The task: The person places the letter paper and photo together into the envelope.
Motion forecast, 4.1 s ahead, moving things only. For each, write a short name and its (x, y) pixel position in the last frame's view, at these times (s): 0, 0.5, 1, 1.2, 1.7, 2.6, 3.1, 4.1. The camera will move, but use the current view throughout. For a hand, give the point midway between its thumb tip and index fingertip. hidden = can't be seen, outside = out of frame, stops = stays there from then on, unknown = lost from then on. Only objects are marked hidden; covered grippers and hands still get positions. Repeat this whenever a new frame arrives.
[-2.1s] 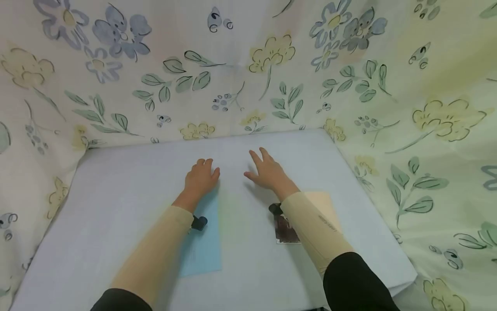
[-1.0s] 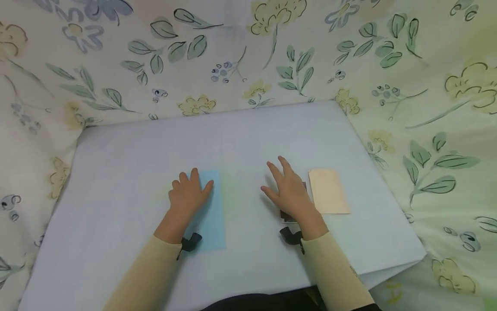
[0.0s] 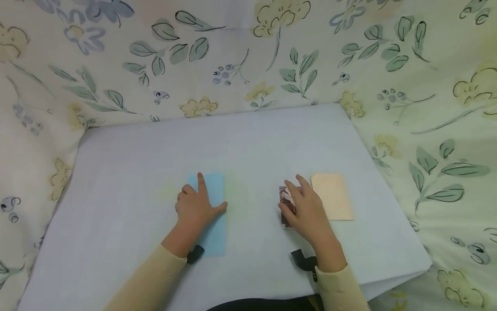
light blue envelope: (207, 213) (210, 219) (208, 221) (205, 223) stops
photo with white back: (294, 206) (294, 206) (294, 206) (294, 206) (294, 206) (294, 211) (294, 206) (284, 205)
left hand: (210, 188) (220, 198) (226, 214) (224, 219) stops
right hand: (283, 194) (284, 206) (290, 213) (289, 214) (290, 215) (286, 217) (287, 218) (303, 196)

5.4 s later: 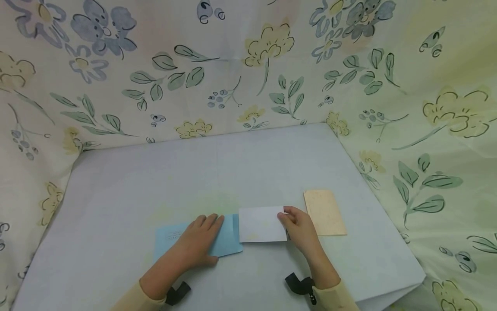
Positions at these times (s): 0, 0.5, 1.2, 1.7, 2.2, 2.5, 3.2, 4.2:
photo with white back: (262, 225) (260, 226) (258, 228) (258, 229) (254, 231) (248, 231) (243, 234) (241, 234)
right hand: (279, 213) (276, 215) (275, 216) (273, 217) (271, 218) (269, 218) (264, 222) (254, 227)

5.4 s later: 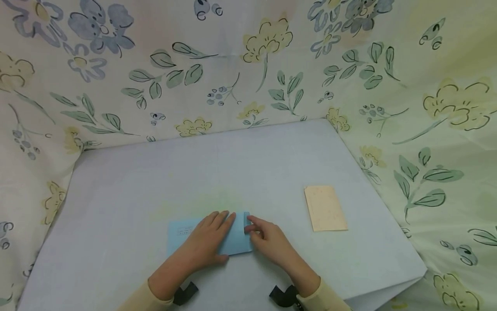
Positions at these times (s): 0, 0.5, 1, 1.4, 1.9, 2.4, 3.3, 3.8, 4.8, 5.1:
right hand: (248, 226) (245, 225) (242, 224) (243, 223) (264, 217) (292, 217) (331, 216) (336, 217) (337, 223) (337, 224)

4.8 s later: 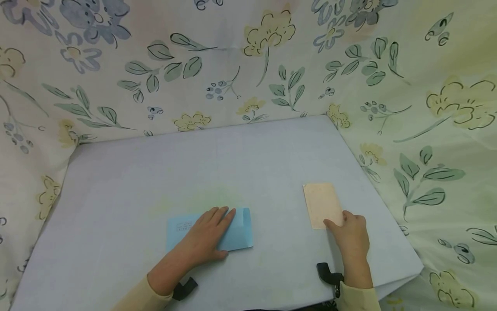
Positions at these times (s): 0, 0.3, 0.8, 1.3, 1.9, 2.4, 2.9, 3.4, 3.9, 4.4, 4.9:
peach letter paper: (324, 206) (323, 206) (324, 205) (324, 204) (310, 209) (299, 214) (295, 216) (293, 217) (291, 219) (285, 221) (279, 223)
right hand: (336, 220) (336, 221) (337, 219) (339, 210) (329, 209) (320, 208) (317, 208) (314, 210) (312, 210) (306, 212) (298, 212)

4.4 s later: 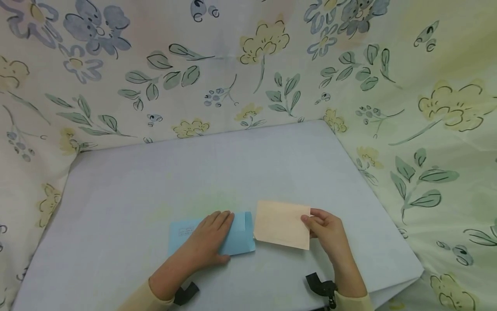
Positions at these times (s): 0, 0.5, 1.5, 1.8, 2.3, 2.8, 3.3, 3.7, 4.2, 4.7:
peach letter paper: (283, 225) (276, 227) (272, 230) (271, 231) (272, 231) (273, 232) stops
right hand: (303, 215) (296, 216) (290, 219) stops

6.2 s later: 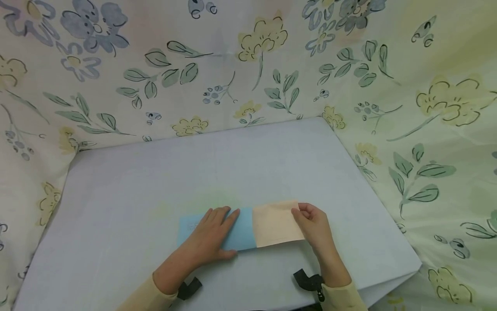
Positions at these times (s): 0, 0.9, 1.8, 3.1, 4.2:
peach letter paper: (276, 225) (266, 225) (259, 224) (252, 226) (252, 224)
right hand: (292, 210) (284, 210) (276, 211) (269, 216) (271, 215)

